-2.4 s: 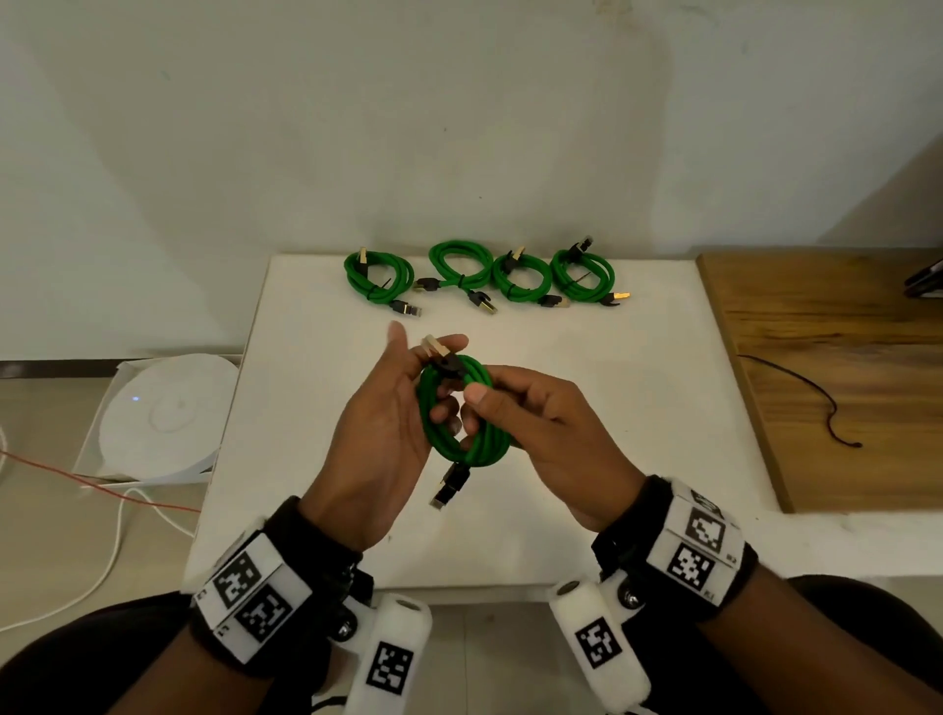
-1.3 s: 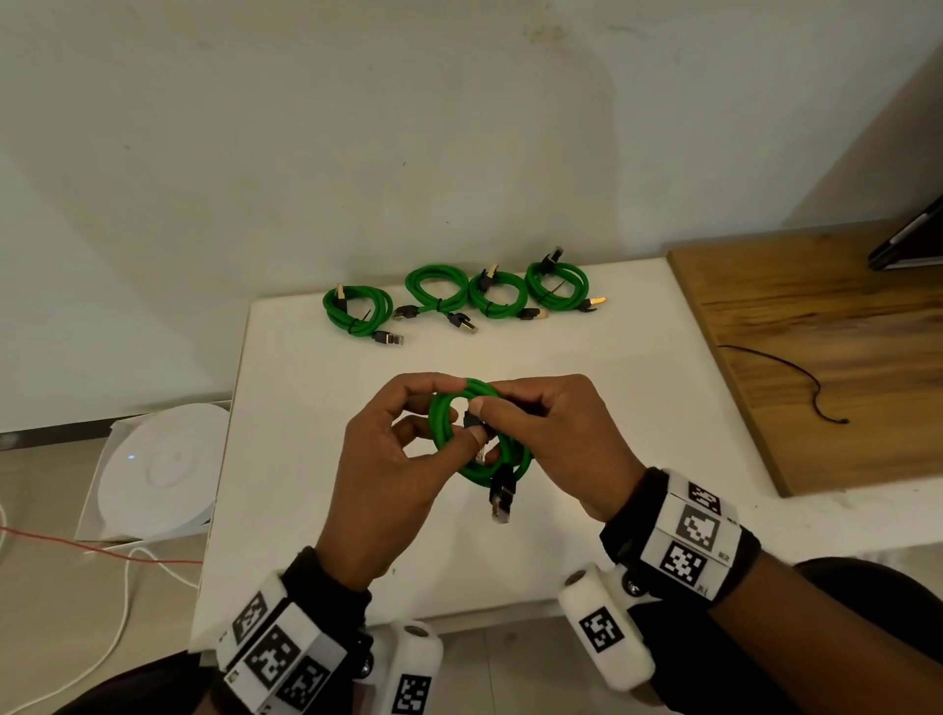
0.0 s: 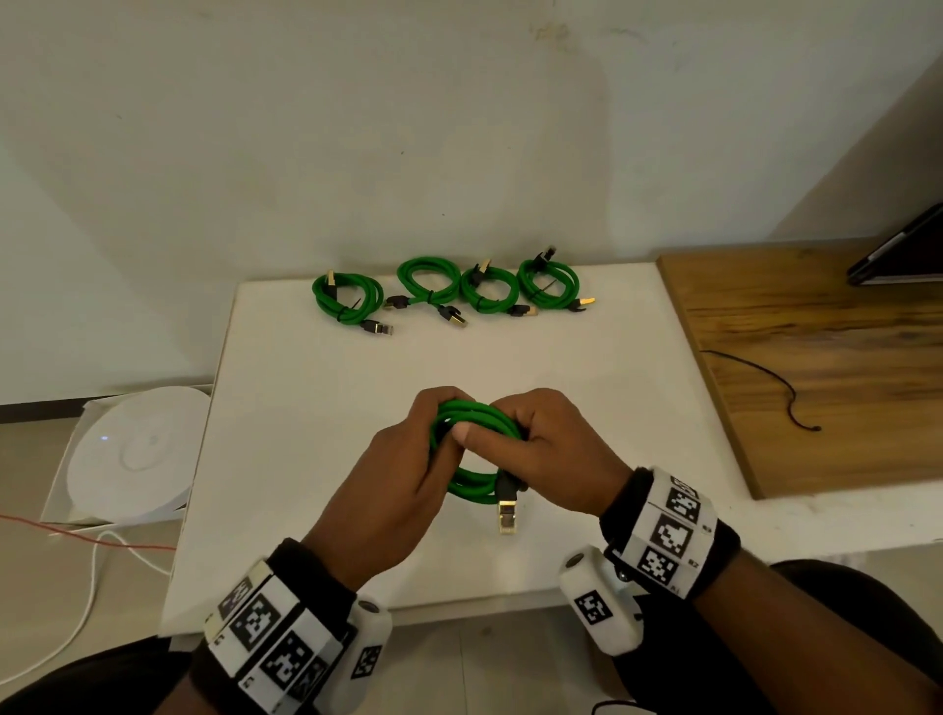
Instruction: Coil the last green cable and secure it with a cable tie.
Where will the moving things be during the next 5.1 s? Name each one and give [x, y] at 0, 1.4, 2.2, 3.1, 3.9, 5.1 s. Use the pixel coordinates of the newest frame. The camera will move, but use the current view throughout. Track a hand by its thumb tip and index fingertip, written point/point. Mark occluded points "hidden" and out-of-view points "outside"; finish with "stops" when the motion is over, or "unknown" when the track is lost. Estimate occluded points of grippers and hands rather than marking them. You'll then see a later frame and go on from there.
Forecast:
coiled green cable: [479, 451] [471, 455] [422, 419] [421, 418] [459, 418] [443, 461]
black cable tie: [778, 379] [689, 363] [498, 400] [510, 437] [515, 448] [480, 444]
left hand: [460, 428]/[473, 411] [460, 423]/[478, 418] [403, 389]/[425, 374] [391, 358]/[424, 376] [449, 396]/[460, 370] [456, 396]/[472, 407]
right hand: [459, 430]/[499, 467] [684, 354]/[680, 359] [516, 403]/[502, 405] [506, 437]/[497, 429] [499, 420]/[492, 406] [530, 372]/[512, 377]

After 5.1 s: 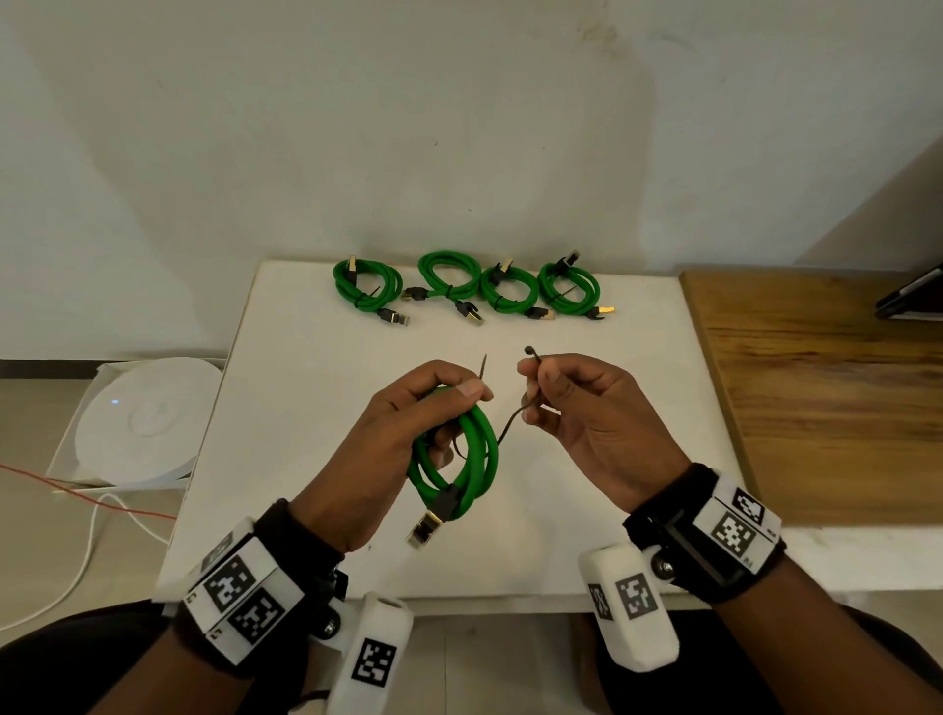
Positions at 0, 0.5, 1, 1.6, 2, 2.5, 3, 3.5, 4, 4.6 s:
coiled green cable: [452, 454] [454, 479] [451, 485] [465, 468] [466, 472] [470, 476] [478, 463] [474, 472] [469, 477] [470, 484]
black cable tie: [498, 439] [498, 439] [495, 442] [491, 426] [501, 442] [511, 421] [539, 398] [536, 408] [517, 407] [503, 409]
left hand: [471, 391]/[486, 403] [479, 408]/[492, 424] [480, 418]/[491, 433] [489, 402]/[493, 422] [493, 419]/[502, 415] [493, 413]/[510, 435] [487, 407]/[507, 423] [494, 418]/[511, 437] [479, 424]/[498, 444] [484, 414]/[492, 450]
right hand: [548, 373]/[529, 377] [526, 385]/[505, 391] [520, 391]/[499, 396] [513, 403]/[503, 398] [510, 401]/[510, 416] [546, 368]/[553, 387] [611, 336]/[616, 359] [594, 349]/[603, 370] [582, 347]/[570, 368] [541, 365]/[532, 391]

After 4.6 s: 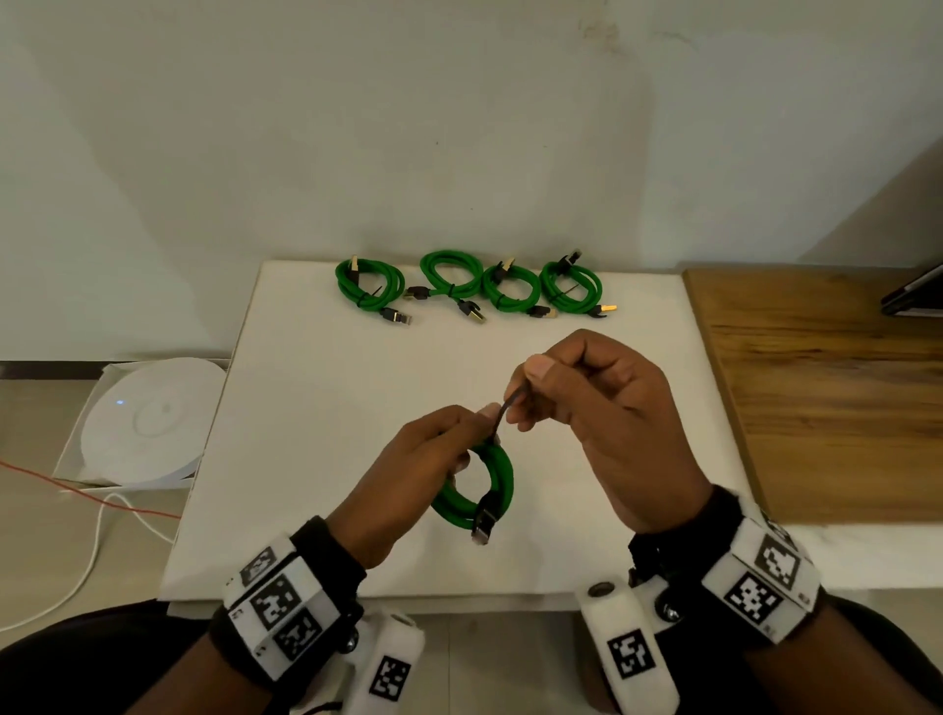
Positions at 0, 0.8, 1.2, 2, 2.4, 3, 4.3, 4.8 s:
coiled green cable: [473, 482] [463, 434] [457, 432] [471, 441] [475, 444] [472, 458] [478, 438] [476, 431]
black cable tie: [505, 407] [434, 466] [435, 464] [463, 461] [488, 413] [513, 422] [497, 411] [487, 396]
left hand: [487, 412]/[495, 449] [473, 400]/[483, 393] [464, 406]/[477, 393] [470, 411]/[487, 402] [485, 420]/[498, 407] [478, 425]/[497, 429] [479, 405]/[488, 400] [478, 405]/[490, 377]
right hand: [543, 363]/[534, 389] [496, 437]/[477, 424] [489, 433]/[469, 422] [490, 423]/[483, 404] [510, 422]/[506, 430] [541, 403]/[549, 389] [482, 451]/[491, 437] [482, 461]/[487, 436]

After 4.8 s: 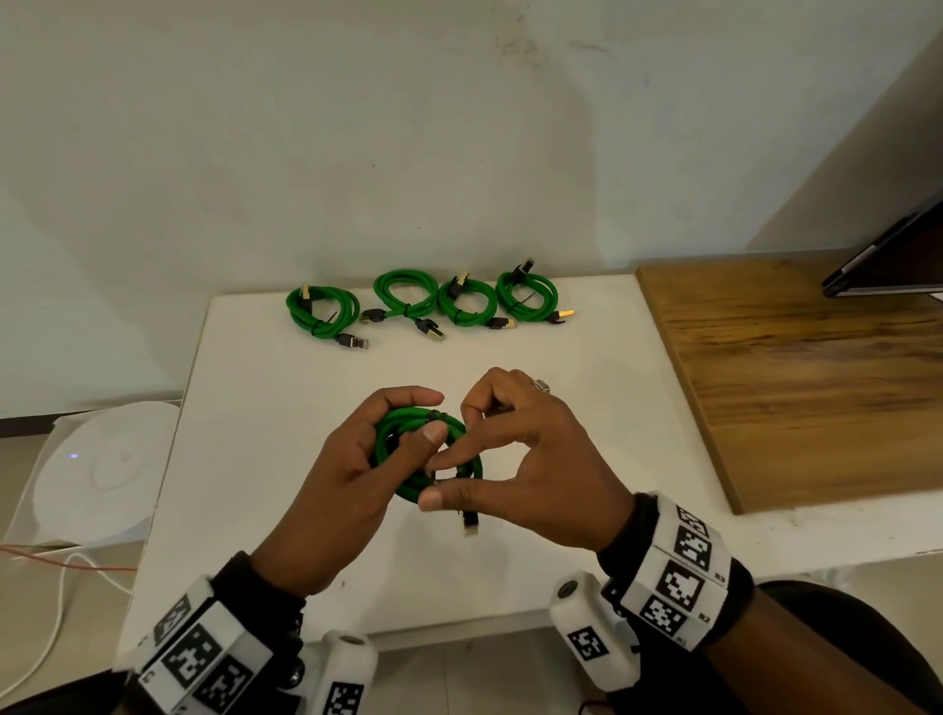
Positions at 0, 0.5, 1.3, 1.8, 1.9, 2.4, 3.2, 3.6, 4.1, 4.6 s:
coiled green cable: [429, 457] [427, 453] [436, 474] [439, 491] [437, 489] [428, 479] [411, 473] [421, 480] [433, 500] [443, 502]
black cable tie: [436, 420] [432, 415] [445, 442] [457, 456] [457, 456] [446, 441] [429, 433] [445, 444] [466, 479] [474, 483]
left hand: [428, 430]/[440, 399] [426, 434]/[430, 407] [421, 455]/[441, 433] [452, 461]/[457, 457] [450, 461]/[459, 456] [436, 459]/[437, 415] [407, 453]/[394, 425] [434, 464]/[406, 435] [460, 493]/[433, 457] [467, 496]/[442, 466]
right hand: [435, 488]/[440, 461] [462, 431]/[429, 430] [446, 483]/[434, 456] [478, 434]/[469, 437] [502, 424]/[471, 434] [458, 426]/[477, 369] [455, 433]/[442, 414] [471, 451]/[468, 409] [486, 473]/[482, 455] [491, 472]/[479, 459]

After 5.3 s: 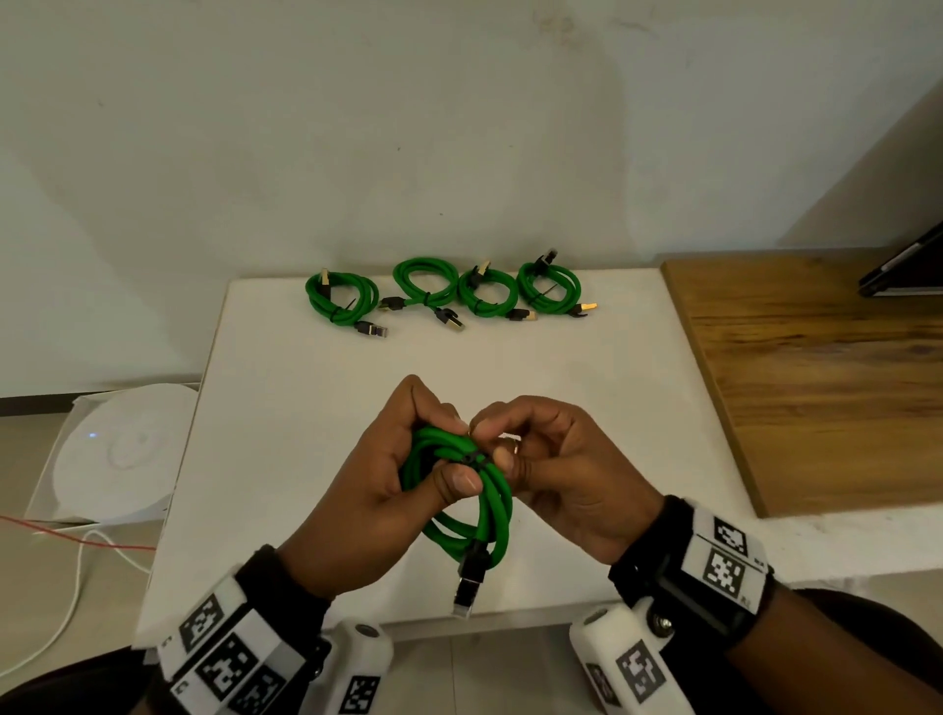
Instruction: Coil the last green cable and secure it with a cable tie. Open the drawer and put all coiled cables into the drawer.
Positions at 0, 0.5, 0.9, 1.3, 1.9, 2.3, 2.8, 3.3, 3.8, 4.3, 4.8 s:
coiled green cable: [458, 495] [456, 487] [455, 478] [448, 466] [436, 454] [629, 296] [638, 291] stops
black cable tie: [477, 460] [469, 446] [469, 434] [459, 420] [446, 415] hidden hidden hidden hidden hidden hidden
left hand: [472, 468]/[453, 447] [473, 459]/[454, 436] [473, 444]/[451, 429] [456, 428]/[447, 405] [438, 417]/[435, 408] [422, 405]/[407, 387] [410, 414]/[401, 399] [337, 450]/[320, 441] [256, 579]/[178, 567] [215, 603]/[143, 618] [214, 627]/[86, 637]
right hand: [487, 458]/[477, 435] [476, 441]/[472, 446] [477, 439]/[476, 450] [485, 445]/[464, 424] [466, 430]/[456, 418] [647, 311]/[652, 306] [655, 298]/[663, 304] [680, 421]/[687, 418] [707, 556]/[744, 558] [713, 575]/[762, 574] [624, 629]/[626, 607]

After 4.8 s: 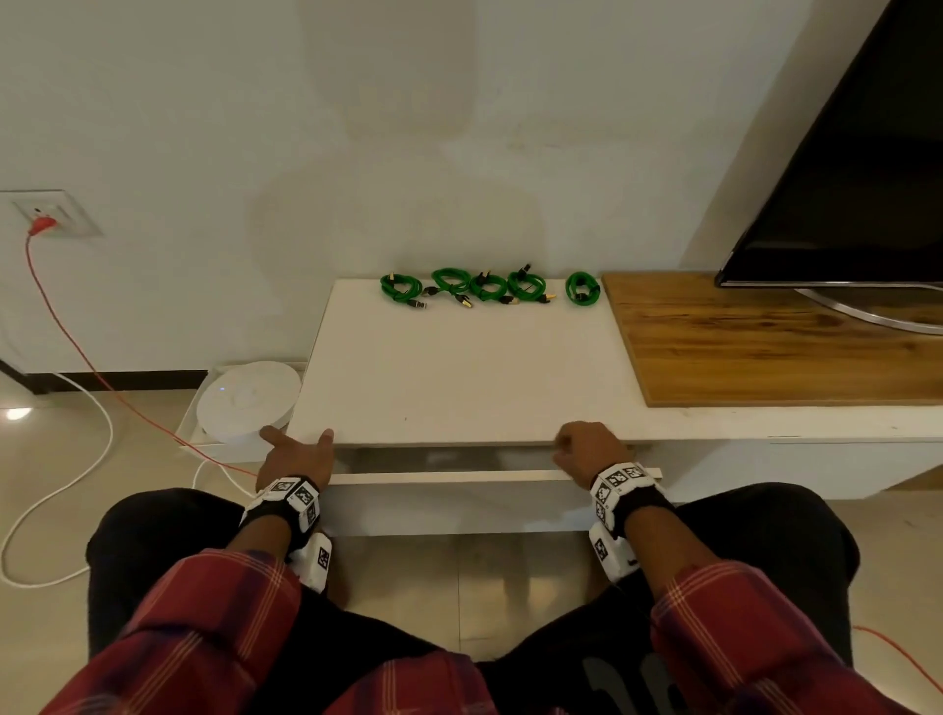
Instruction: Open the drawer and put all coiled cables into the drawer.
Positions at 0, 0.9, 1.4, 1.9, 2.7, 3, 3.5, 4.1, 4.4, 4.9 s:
coiled green cable: [401, 288] [401, 288] [401, 288] [401, 288] [399, 305] [383, 331] [410, 485] [399, 513] [399, 518] hidden
coiled green cable: [452, 282] [452, 282] [452, 282] [452, 282] [445, 301] [445, 312] [466, 469] [442, 506] [441, 515] hidden
left hand: [330, 432]/[263, 434] [389, 583]/[362, 543] [439, 511]/[422, 513] [392, 313]/[387, 297] [395, 314]/[392, 312] [393, 341]/[377, 342] [413, 514]/[400, 497] [396, 502]/[392, 502] [408, 526]/[399, 507] [452, 499]/[445, 508]
right hand: [558, 454]/[562, 449] [550, 558]/[563, 544] [515, 510]/[526, 509] [474, 303]/[476, 301] [455, 308]/[452, 305] [451, 329]/[447, 321] [475, 490]/[473, 478] [455, 519]/[445, 503] [457, 527]/[449, 519] [448, 485]/[461, 494]

